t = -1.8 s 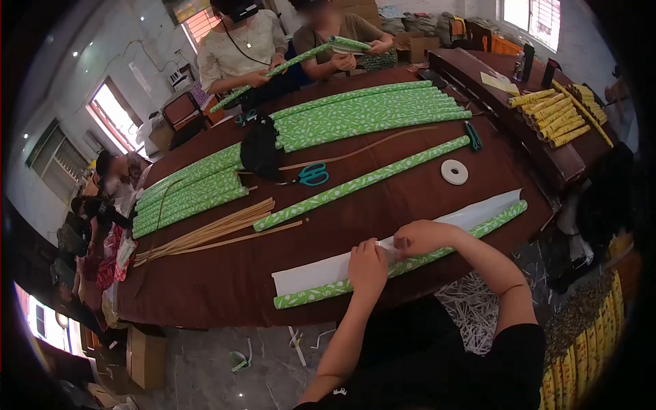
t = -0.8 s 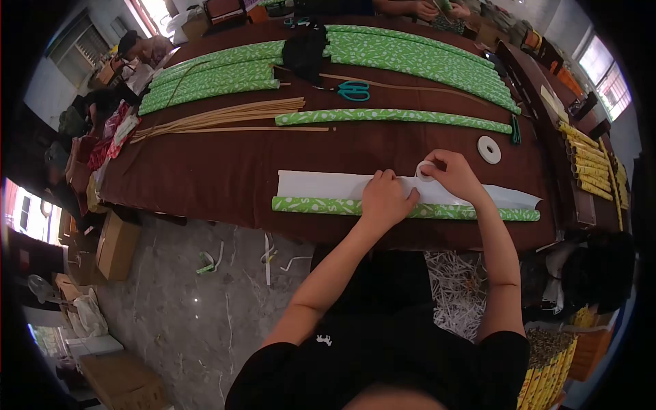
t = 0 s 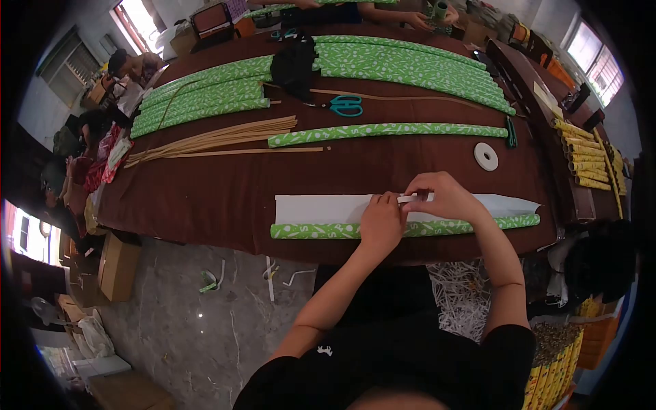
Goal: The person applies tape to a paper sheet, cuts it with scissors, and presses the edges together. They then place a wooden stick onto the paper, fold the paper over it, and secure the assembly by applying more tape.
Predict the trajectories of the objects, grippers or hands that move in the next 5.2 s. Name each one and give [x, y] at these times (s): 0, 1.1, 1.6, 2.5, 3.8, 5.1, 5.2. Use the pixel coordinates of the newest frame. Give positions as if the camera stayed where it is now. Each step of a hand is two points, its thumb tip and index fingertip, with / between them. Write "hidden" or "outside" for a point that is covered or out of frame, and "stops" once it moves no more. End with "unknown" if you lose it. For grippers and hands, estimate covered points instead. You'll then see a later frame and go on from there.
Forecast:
teal-handled scissors: [341, 106] [457, 151] [449, 229] [444, 228] [420, 219] [422, 216] [425, 213]
small white tape roll: [414, 198] [394, 191] [387, 189] [388, 187] [393, 185] [390, 183] [388, 182]
left hand: [402, 207]/[397, 199] [393, 190]/[390, 197] [387, 186]/[387, 192] [386, 183]/[389, 189] [392, 184]/[400, 191] [388, 180]/[395, 186] [386, 179]/[393, 185]
right hand: [411, 202]/[411, 191] [448, 166]/[452, 153] [454, 241]/[468, 225] [434, 243]/[458, 234] [421, 232]/[435, 227] [422, 230]/[436, 222] [422, 229]/[439, 223]

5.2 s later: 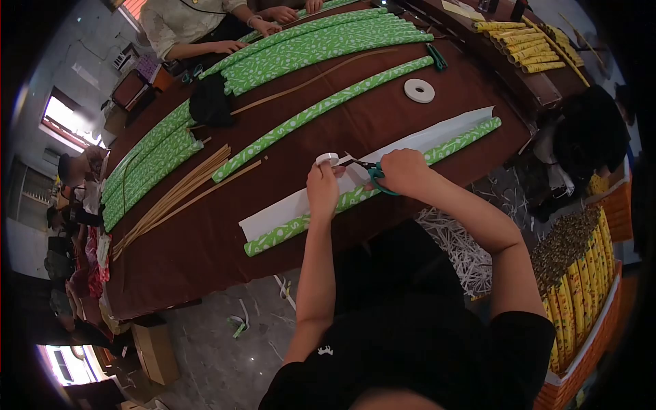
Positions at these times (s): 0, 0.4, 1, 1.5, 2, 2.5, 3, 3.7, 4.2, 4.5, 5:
teal-handled scissors: [374, 171] [380, 134] [349, 126] stops
small white tape roll: [327, 160] [309, 161] [298, 173] [309, 169] [330, 164] [361, 142] [408, 143] [413, 138] [422, 130] stops
left hand: [322, 159]/[334, 160] [307, 159]/[321, 158] [292, 169]/[308, 167] [304, 167]/[315, 166] [330, 168]/[321, 160] [345, 167]/[348, 164] [353, 177]/[352, 177] [353, 168]/[351, 165] [354, 170]/[347, 163] [351, 169]/[342, 158] [353, 174]/[344, 161]
right hand: [379, 187]/[393, 173] [383, 147]/[392, 131] [362, 145]/[346, 144] [347, 159]/[336, 144] [327, 172]/[327, 162] [365, 135]/[362, 138] [396, 158]/[400, 155] [399, 150]/[405, 147] [409, 143]/[418, 136] stops

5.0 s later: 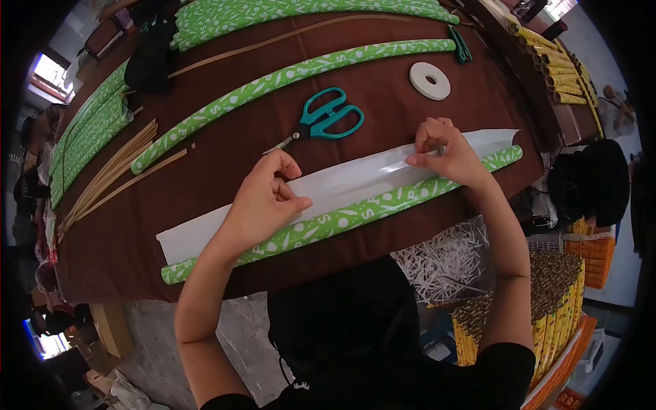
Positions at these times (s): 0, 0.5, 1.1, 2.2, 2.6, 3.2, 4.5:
small white tape roll: [434, 150] [433, 149] [426, 149] [421, 149] [423, 149] [422, 149] [417, 148]
left hand: [307, 200]/[296, 177] [301, 189]/[296, 166] [301, 183]/[295, 163] [302, 180]/[298, 159] [299, 182]/[297, 161] [300, 180]/[299, 160] [296, 182]/[291, 159]
right hand: [408, 164]/[426, 155] [409, 159]/[426, 154] [407, 152]/[421, 148] [404, 150]/[416, 145] stops

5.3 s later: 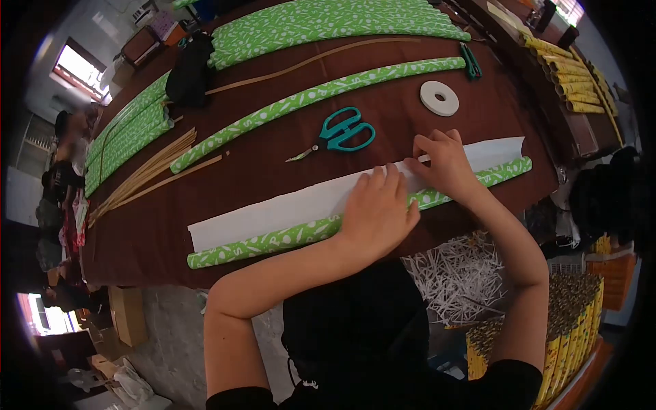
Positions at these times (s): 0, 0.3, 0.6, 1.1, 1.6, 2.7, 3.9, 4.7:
teal-handled scissors: [340, 133] [340, 133] [340, 133] [338, 135] [275, 98] [257, 93] stops
small white tape roll: [423, 159] [425, 158] [434, 150] [430, 173] stops
left hand: [411, 204]/[401, 177] [420, 198]/[402, 174] [421, 200]/[401, 180] [423, 199]/[400, 180] [423, 199]/[403, 180] [424, 202]/[408, 176] [339, 212]/[322, 191] [332, 207]/[315, 185]
right hand: [410, 163]/[419, 156] [408, 160]/[420, 157] [411, 144]/[419, 141] [363, 139]/[343, 122] [296, 103]/[291, 85] [454, 206]/[464, 181] [376, 214]/[390, 198] [371, 209]/[383, 190]

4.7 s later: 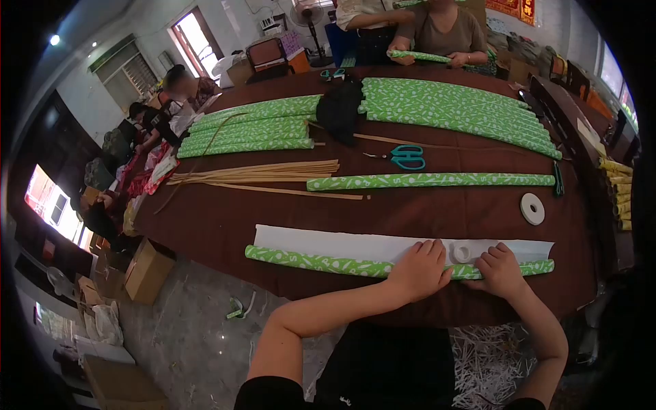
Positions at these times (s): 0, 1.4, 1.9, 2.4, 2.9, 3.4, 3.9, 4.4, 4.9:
small white tape roll: [462, 252] [474, 249] [468, 248] [478, 245] [496, 235] [498, 234] [496, 234] stops
left hand: [447, 271]/[440, 250] [446, 271]/[446, 247] [447, 271]/[446, 248] [447, 271]/[445, 245] [445, 272]/[441, 247] [444, 273]/[441, 247] [444, 273]/[441, 247] [449, 271]/[444, 246] [488, 268]/[478, 252]
right hand: [469, 282]/[484, 269] [466, 262]/[470, 255] [468, 261]/[466, 257] [468, 260]/[467, 249] [479, 250]/[488, 245] [484, 242]/[495, 241] stops

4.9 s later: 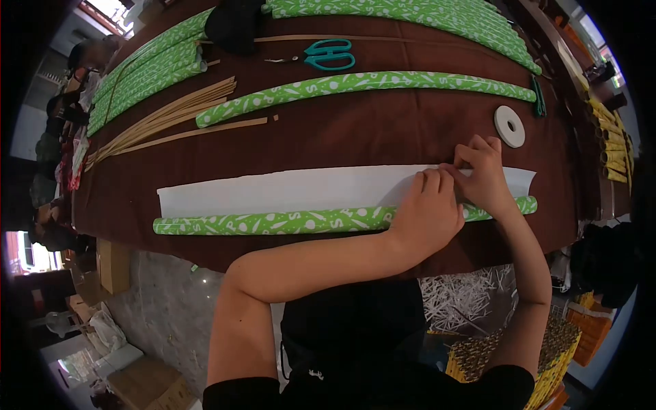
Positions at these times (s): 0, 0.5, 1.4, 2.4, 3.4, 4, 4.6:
small white tape roll: [464, 171] [469, 166] [507, 172] [498, 170] [537, 171] [538, 174] [530, 171]
left hand: [457, 208]/[442, 185] [456, 211]/[442, 180] [453, 209]/[437, 181] [472, 207]/[455, 178] [491, 212]/[485, 179] stops
right hand: [448, 167]/[463, 170] [452, 171]/[463, 162] [488, 172]/[502, 162] [486, 168]/[499, 161] [525, 175]/[534, 167] [522, 169]/[534, 164] [518, 169]/[530, 164]

